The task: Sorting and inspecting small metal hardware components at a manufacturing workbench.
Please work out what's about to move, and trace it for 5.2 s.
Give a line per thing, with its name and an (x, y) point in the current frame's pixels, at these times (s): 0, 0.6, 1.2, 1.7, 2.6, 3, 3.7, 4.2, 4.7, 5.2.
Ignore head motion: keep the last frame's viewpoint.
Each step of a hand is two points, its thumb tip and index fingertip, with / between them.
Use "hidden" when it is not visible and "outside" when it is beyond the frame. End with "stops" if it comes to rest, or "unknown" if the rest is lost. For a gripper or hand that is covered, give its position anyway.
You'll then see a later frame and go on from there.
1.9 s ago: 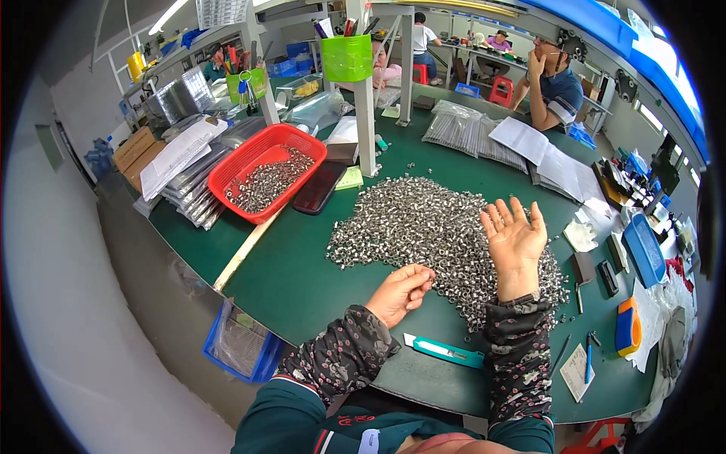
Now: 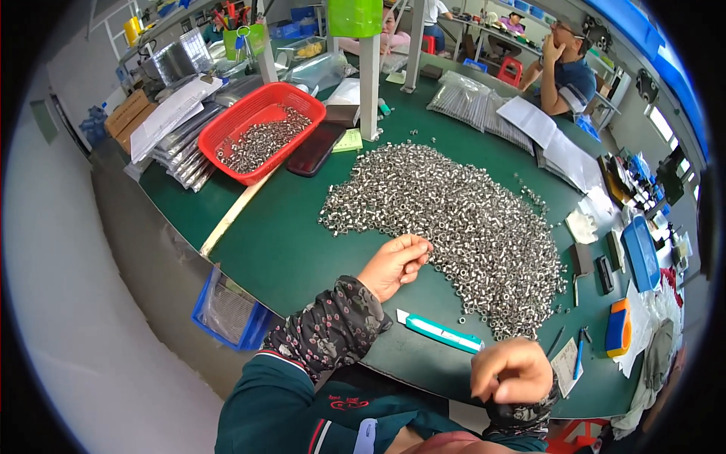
black-framed eyeglasses: hidden hidden (534, 427) (522, 402) (527, 327) (512, 332) (502, 370) (506, 402) (500, 429) (484, 432)
right hand: (499, 390)/(480, 389) outside (563, 437)/(558, 427) (584, 436)/(587, 400) (584, 333)/(582, 320) (573, 334)/(570, 325) (572, 386)/(564, 362) (572, 442)/(576, 409) outside/(574, 430) outside/(564, 435)

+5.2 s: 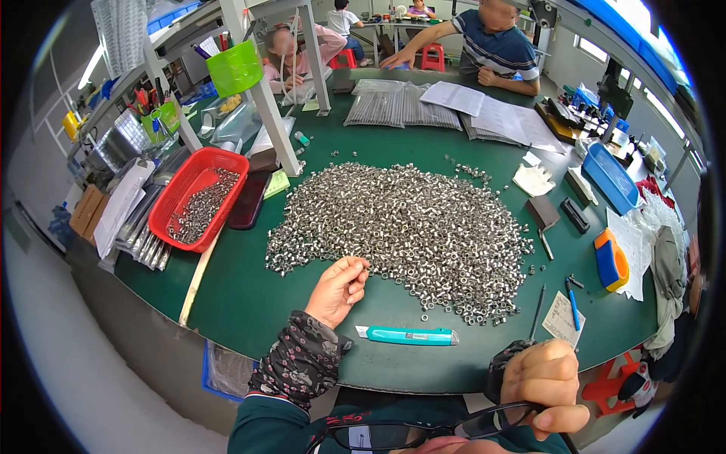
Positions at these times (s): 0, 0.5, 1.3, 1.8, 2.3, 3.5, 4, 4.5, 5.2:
black-framed eyeglasses: (445, 430) (446, 428) (413, 427) (457, 429) (463, 386) outside hidden hidden hidden
right hand: (538, 447)/(545, 419) outside/(552, 428) (490, 430)/(489, 415) outside/(550, 421) (562, 421)/(568, 378) unknown

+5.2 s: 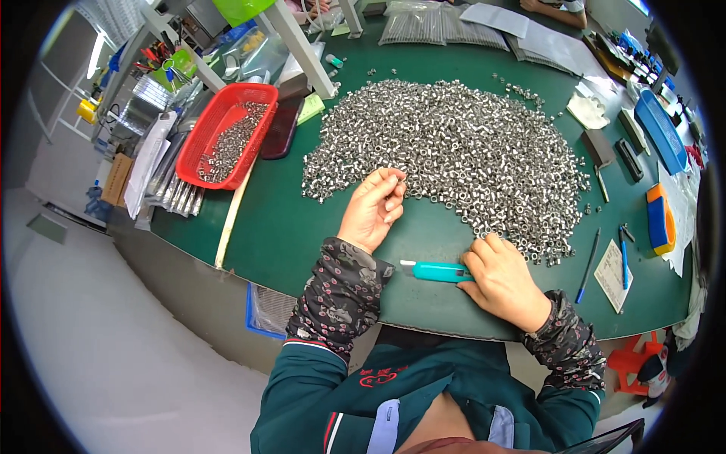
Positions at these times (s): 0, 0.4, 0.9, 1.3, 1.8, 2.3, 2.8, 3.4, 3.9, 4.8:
teal utility knife: (447, 272) (459, 216) (462, 224) (463, 225) (466, 220) (465, 224) (461, 225) (466, 223) (462, 226) (460, 221)
small metal ring: (402, 177) (402, 177) (412, 186) (418, 192) (407, 183) (412, 187) (417, 195) (416, 189) (416, 196) (412, 195)
left hand: (391, 179)/(399, 177) (394, 177)/(401, 178) (407, 185)/(411, 183) (412, 192)/(415, 190) (400, 181)/(411, 181) (407, 186)/(414, 182) (412, 192)/(417, 190) (409, 188)/(416, 186) (413, 192)/(418, 193) (406, 184)/(411, 204)
right hand: (468, 285)/(473, 265) (475, 240)/(483, 222) (474, 242)/(479, 225) (476, 244)/(482, 225) (481, 242)/(489, 224) (479, 244)/(486, 225) (478, 245)/(484, 226) (480, 242)/(487, 223) (478, 244)/(483, 227) (481, 241)/(487, 222)

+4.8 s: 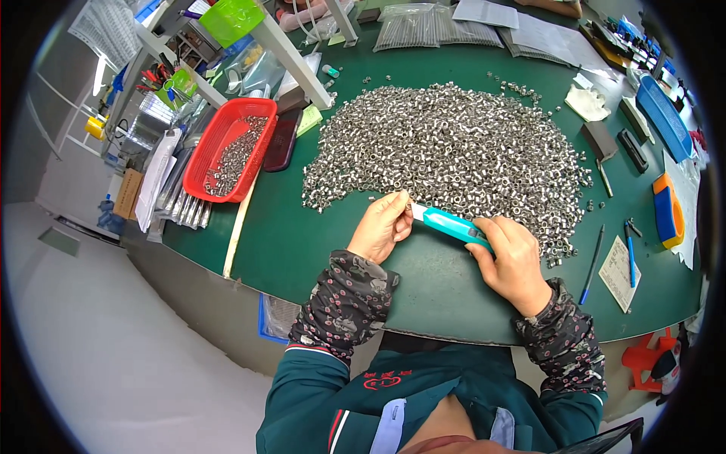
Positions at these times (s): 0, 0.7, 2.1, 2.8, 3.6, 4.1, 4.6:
teal utility knife: (456, 227) (443, 268) (458, 230) stops
small metal ring: (408, 202) (396, 191) (412, 202) stops
left hand: (402, 192)/(407, 211) (387, 185)/(399, 198) (407, 200)/(413, 201) (406, 199)/(411, 195) (413, 205)/(415, 199) stops
right hand: (478, 246)/(483, 227) (467, 285)/(462, 263) (476, 249)/(481, 228) stops

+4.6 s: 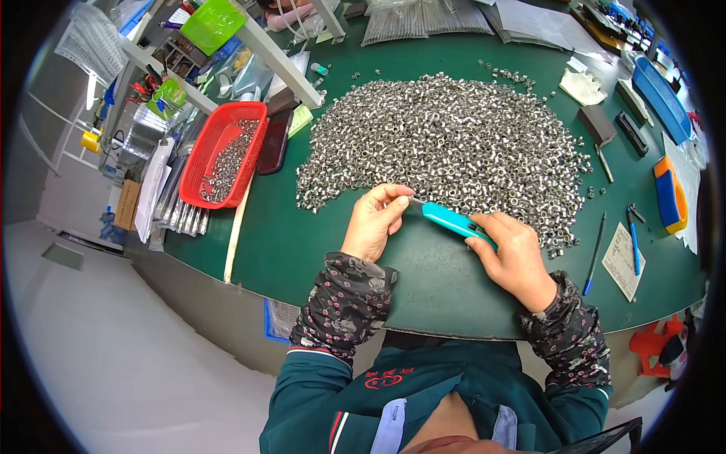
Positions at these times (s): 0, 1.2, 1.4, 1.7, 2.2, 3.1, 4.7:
teal utility knife: (456, 222) (492, 175) (489, 180) (485, 185) (462, 214) (461, 217) (454, 222)
small metal ring: hidden (471, 245) (472, 245) (475, 244) (402, 189) (400, 190) (407, 199)
left hand: (405, 199)/(409, 193) (418, 205)/(430, 215) (461, 247)/(459, 235) (469, 247)/(470, 238) (393, 190)/(401, 188) (393, 188)/(405, 185) (400, 194)/(410, 195)
right hand: (476, 242)/(480, 221) (507, 206)/(513, 187) (504, 209)/(511, 189) (501, 212)/(508, 193) (480, 235)/(483, 215) (480, 235)/(481, 216) (474, 239)/(477, 220)

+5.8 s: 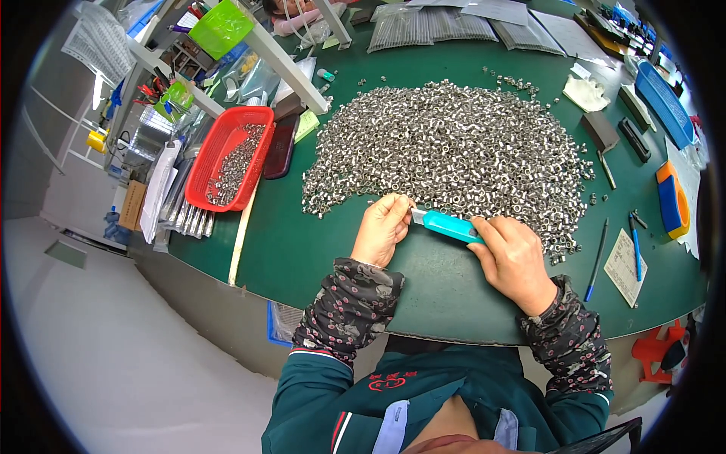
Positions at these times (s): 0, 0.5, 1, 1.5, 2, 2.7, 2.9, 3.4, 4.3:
small metal ring: (410, 207) (408, 206) (399, 205) (407, 208) (409, 216) (412, 220) (415, 221) (426, 232) (412, 206)
left hand: (402, 197)/(412, 208) (401, 195)/(407, 212) (391, 191)/(396, 216) (401, 194)/(404, 223) (408, 200)/(409, 222) (411, 207)/(412, 225) (415, 209)/(409, 227) (426, 224)/(408, 241) (402, 199)/(411, 211)

